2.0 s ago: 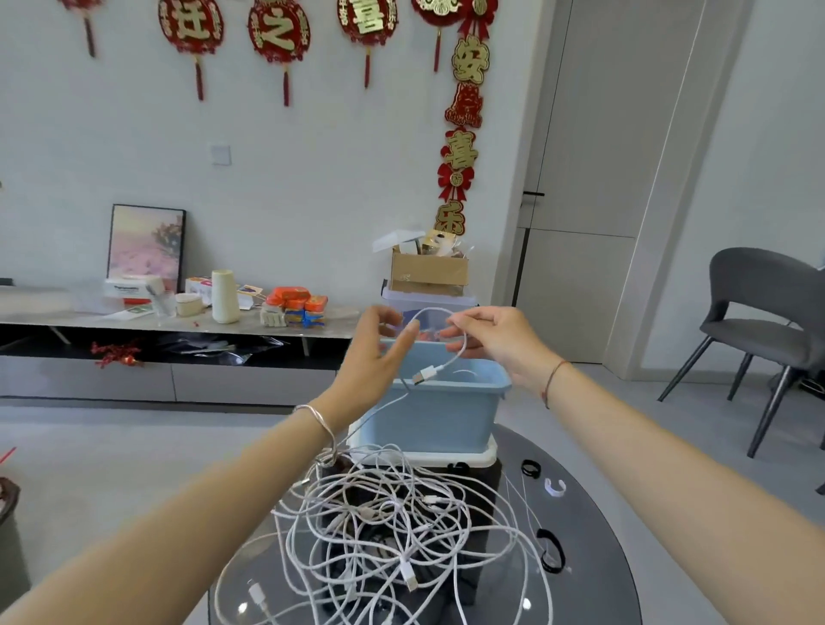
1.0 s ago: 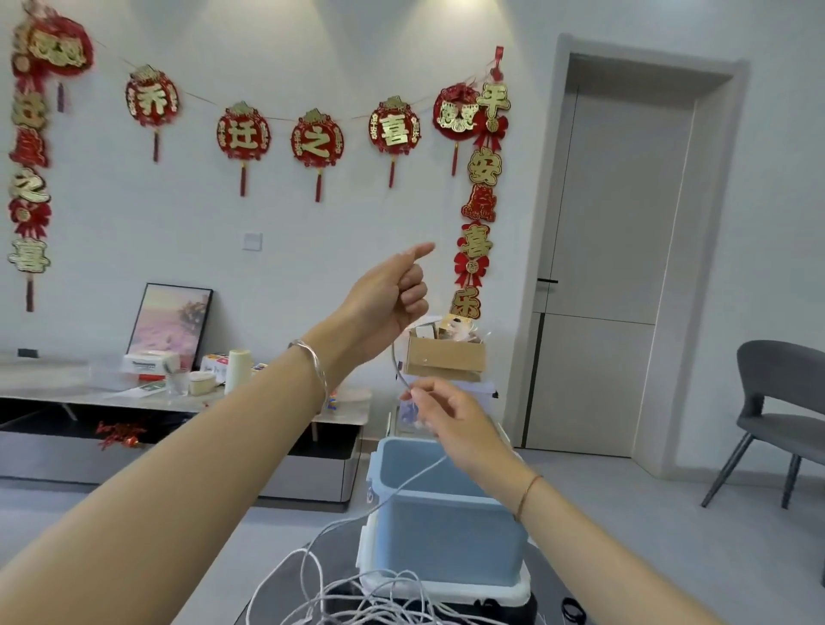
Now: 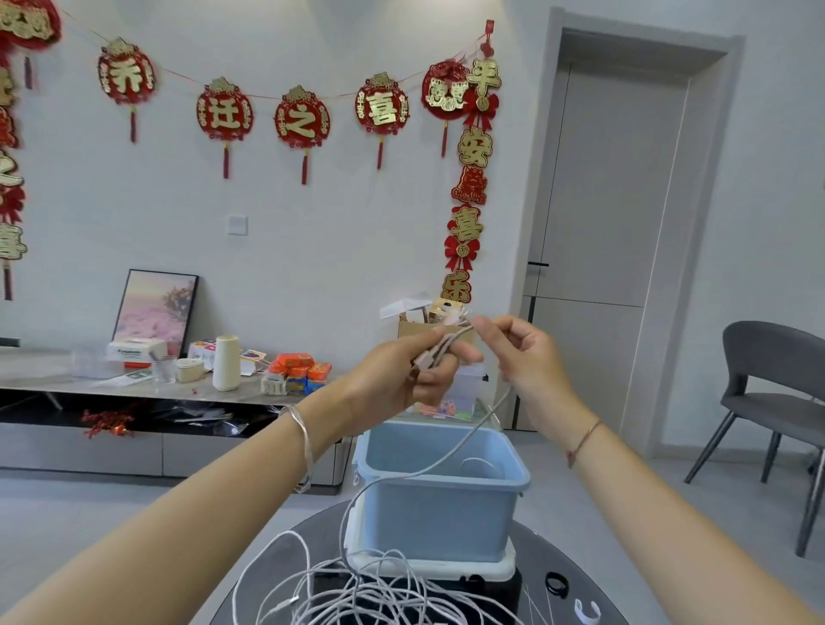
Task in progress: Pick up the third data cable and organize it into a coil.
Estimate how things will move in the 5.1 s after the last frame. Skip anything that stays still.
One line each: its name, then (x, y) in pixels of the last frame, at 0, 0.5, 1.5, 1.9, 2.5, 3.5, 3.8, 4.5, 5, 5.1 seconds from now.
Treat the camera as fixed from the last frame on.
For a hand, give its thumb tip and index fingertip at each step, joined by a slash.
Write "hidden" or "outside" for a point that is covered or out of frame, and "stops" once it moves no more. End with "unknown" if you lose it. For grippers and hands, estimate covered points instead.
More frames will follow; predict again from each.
white data cable: (441, 348) (396, 334) (460, 365) (403, 336) (416, 378) (386, 369) (402, 348) (401, 376) (381, 344) (369, 339)
left hand: (445, 327)/(482, 363) (388, 268)/(420, 265) (452, 312)/(466, 348) (384, 261)/(425, 261) (414, 338)/(425, 381) (382, 255)/(411, 276) (423, 344)/(401, 356) (406, 339)/(381, 361) (365, 302)/(343, 327) (350, 301)/(331, 327)
right hand: (474, 316)/(479, 336) (391, 423)/(370, 431) (467, 315)/(456, 340) (413, 391)/(395, 424) (425, 370)/(434, 376) (393, 403)/(384, 402) (417, 381)/(420, 381) (449, 369)/(437, 375) (469, 419)/(462, 436) (470, 433)/(466, 445)

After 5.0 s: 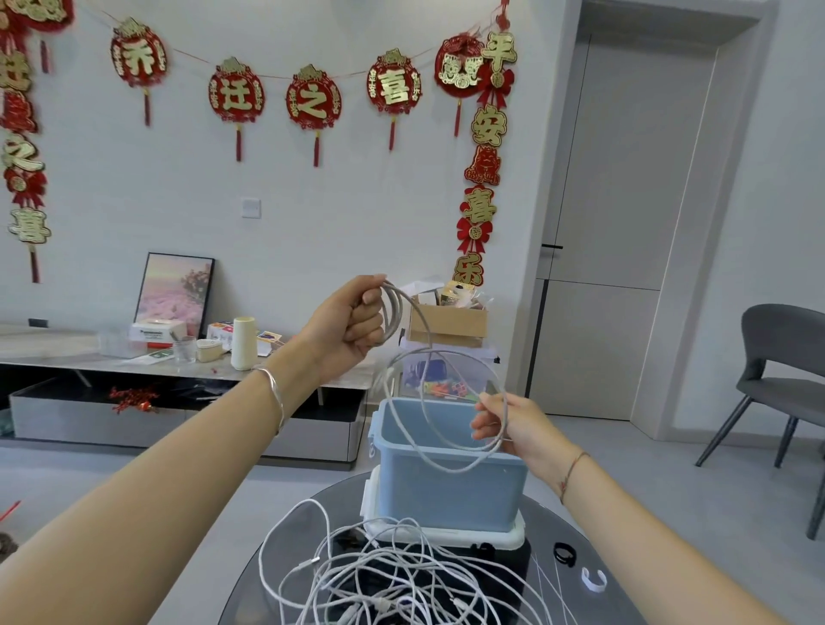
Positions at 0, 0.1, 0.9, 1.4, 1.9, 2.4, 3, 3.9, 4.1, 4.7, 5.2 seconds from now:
white data cable: (397, 320) (386, 315) (414, 358) (431, 327) (372, 322) (436, 374) (417, 332) (440, 375) (436, 347) (369, 331) (434, 388)
left hand: (382, 278)/(362, 302) (368, 278)/(350, 302) (414, 322)/(394, 345) (408, 277)/(425, 292) (376, 304)/(390, 310) (424, 329)/(452, 357) (408, 286)/(451, 292) (449, 338)/(456, 406) (428, 297)/(443, 344) (353, 272)/(392, 281) (438, 340)/(457, 405)
right hand: (482, 394)/(475, 409) (483, 407)/(479, 419) (430, 354)/(417, 370) (432, 342)/(429, 382) (418, 395)/(439, 408) (435, 387)/(447, 372) (423, 378)/(414, 404) (470, 291)/(472, 314) (472, 298)/(466, 336) (407, 415)/(391, 438) (452, 326)/(454, 351)

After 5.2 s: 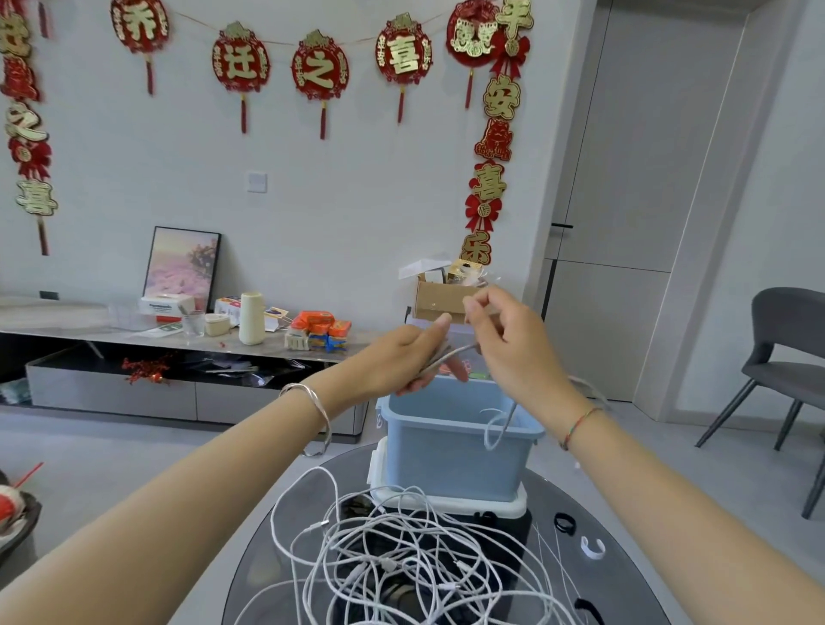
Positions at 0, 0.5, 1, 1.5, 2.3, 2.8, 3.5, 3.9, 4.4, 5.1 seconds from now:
white data cable: (445, 358) (433, 301) (399, 292) (433, 360) (414, 293) (383, 304) (476, 384) (398, 308) (413, 352) (459, 394)
left hand: (450, 311)/(467, 375) (419, 249)/(433, 282) (391, 240)/(424, 258) (445, 326)/(432, 377) (386, 251)/(403, 264) (411, 286)/(420, 330) (488, 337)/(485, 396) (378, 273)/(399, 287) (417, 317)/(431, 361) (463, 343)/(438, 382)
right hand: (464, 297)/(465, 322) (477, 307)/(462, 351) (417, 411)/(398, 409) (447, 332)/(465, 360) (440, 342)/(436, 361) (423, 410)/(417, 428) (485, 319)/(481, 369) (457, 378)/(449, 403) (441, 396)/(448, 397) (484, 370)/(473, 385)

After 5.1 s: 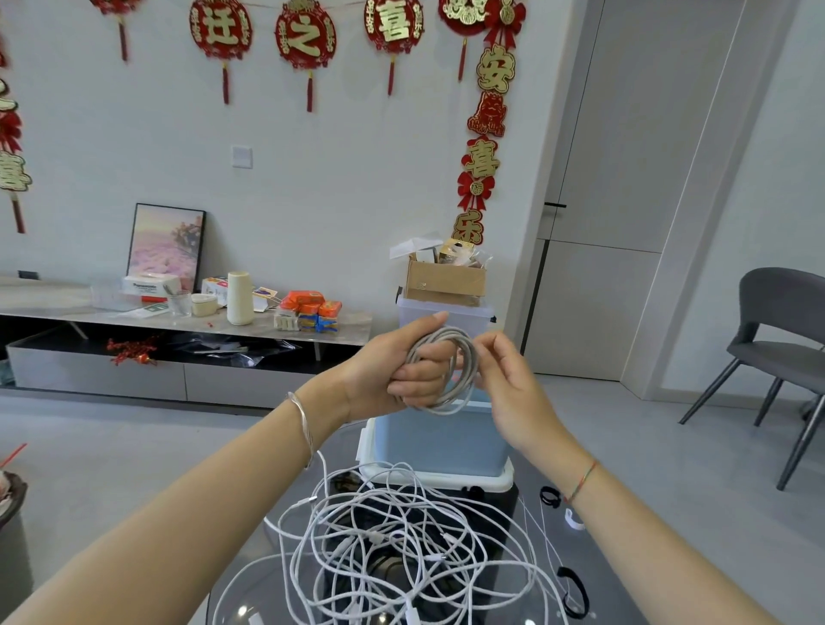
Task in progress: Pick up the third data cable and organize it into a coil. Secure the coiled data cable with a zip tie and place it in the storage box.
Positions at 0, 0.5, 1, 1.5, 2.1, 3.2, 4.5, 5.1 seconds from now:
white data cable: (443, 369) (452, 425) (481, 486) (470, 531) (473, 560) (472, 570) (464, 586) (462, 573)
black cable tie strap: (572, 591) (572, 591) (572, 591) (572, 591) (570, 597) (499, 548) (485, 576) (466, 598)
left hand: (448, 316)/(421, 355) (452, 375)/(435, 412) (468, 443)/(468, 486) (460, 488)/(458, 526) (471, 514)/(471, 534) (472, 519)/(478, 547) (480, 554)/(467, 554) (468, 515)/(464, 549)
right hand: (470, 344)/(458, 359) (465, 416)/(452, 401) (491, 477)/(481, 457) (472, 519)/(467, 491) (575, 581)/(582, 582) (498, 512)/(497, 505) (478, 532)/(475, 523) (457, 564)/(460, 536)

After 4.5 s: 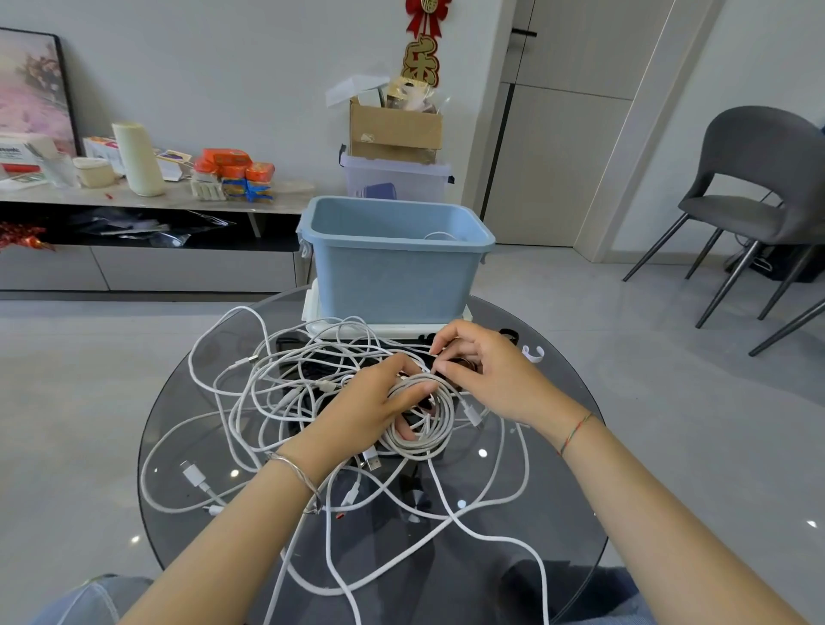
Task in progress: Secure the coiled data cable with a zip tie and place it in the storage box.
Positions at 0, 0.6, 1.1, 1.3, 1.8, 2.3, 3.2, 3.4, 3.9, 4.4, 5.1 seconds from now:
white data cable: (420, 414) (417, 401) (420, 407) (420, 407) (424, 411) (420, 402) (418, 410) (416, 410) (413, 407) (401, 395) (416, 396)
black cable tie strap: (436, 362) (415, 375) (431, 374) (425, 370) (430, 372) (426, 362) (423, 370) (422, 371) (418, 367) (397, 355) (416, 361)
left hand: (437, 383)/(423, 386) (422, 343)/(420, 382) (416, 357)/(435, 385) (418, 355)/(435, 374) (426, 365)/(436, 380) (424, 364)/(434, 374) (419, 359)/(435, 379) (419, 360)/(437, 376) (417, 361)/(428, 376) (395, 339)/(408, 375) (410, 353)/(414, 382)
right hand: (434, 363)/(430, 355) (411, 392)/(414, 367) (417, 384)/(418, 377) (418, 369)/(415, 366) (431, 357)/(426, 361) (433, 367)/(433, 351) (432, 363)/(430, 353) (431, 363)/(427, 350) (431, 344)/(429, 342) (401, 373)/(401, 366) (413, 375)/(408, 348)

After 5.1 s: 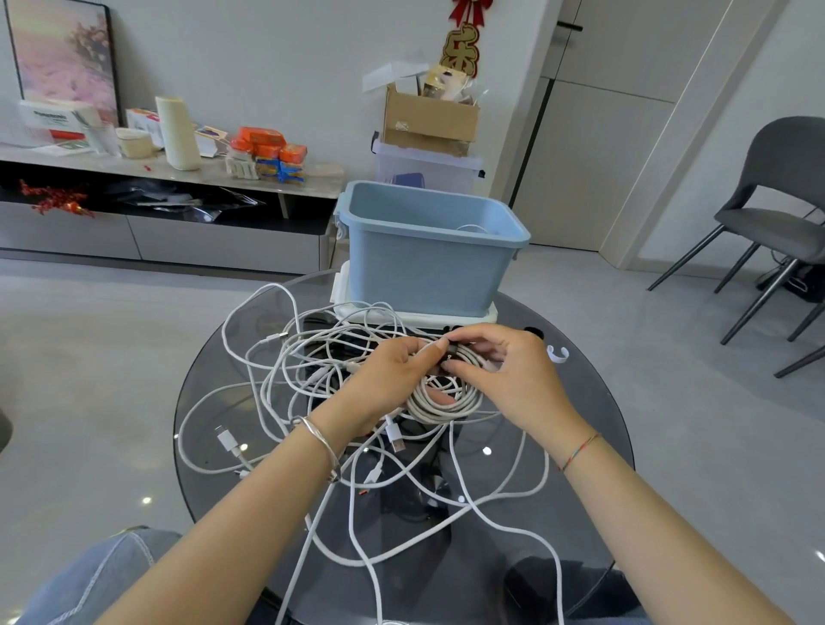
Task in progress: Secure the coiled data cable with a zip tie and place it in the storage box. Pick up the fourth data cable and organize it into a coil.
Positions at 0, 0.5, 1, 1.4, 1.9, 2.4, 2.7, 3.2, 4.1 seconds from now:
white data cable: (445, 384) (471, 289) (462, 181) (459, 192) (452, 244) (451, 251) hidden hidden hidden
black cable tie strap: (451, 349) (485, 262) (488, 154) (476, 175) (466, 242) (465, 251) hidden hidden hidden
left hand: (441, 341)/(443, 370) (462, 262)/(465, 281) (456, 162)/(454, 174) (454, 177)/(450, 187) (447, 238)/(440, 248) (449, 238)/(440, 246) (451, 194)/(448, 202) (403, 361)/(404, 350) (392, 318)/(390, 328)
right hand: (444, 363)/(442, 336) (471, 269)/(482, 261) (471, 162)/(484, 155) (471, 178)/(475, 176) (487, 199)/(485, 215) (484, 209)/(481, 215) (487, 210)/(488, 210) (446, 369)/(443, 363) (377, 418)/(404, 429)

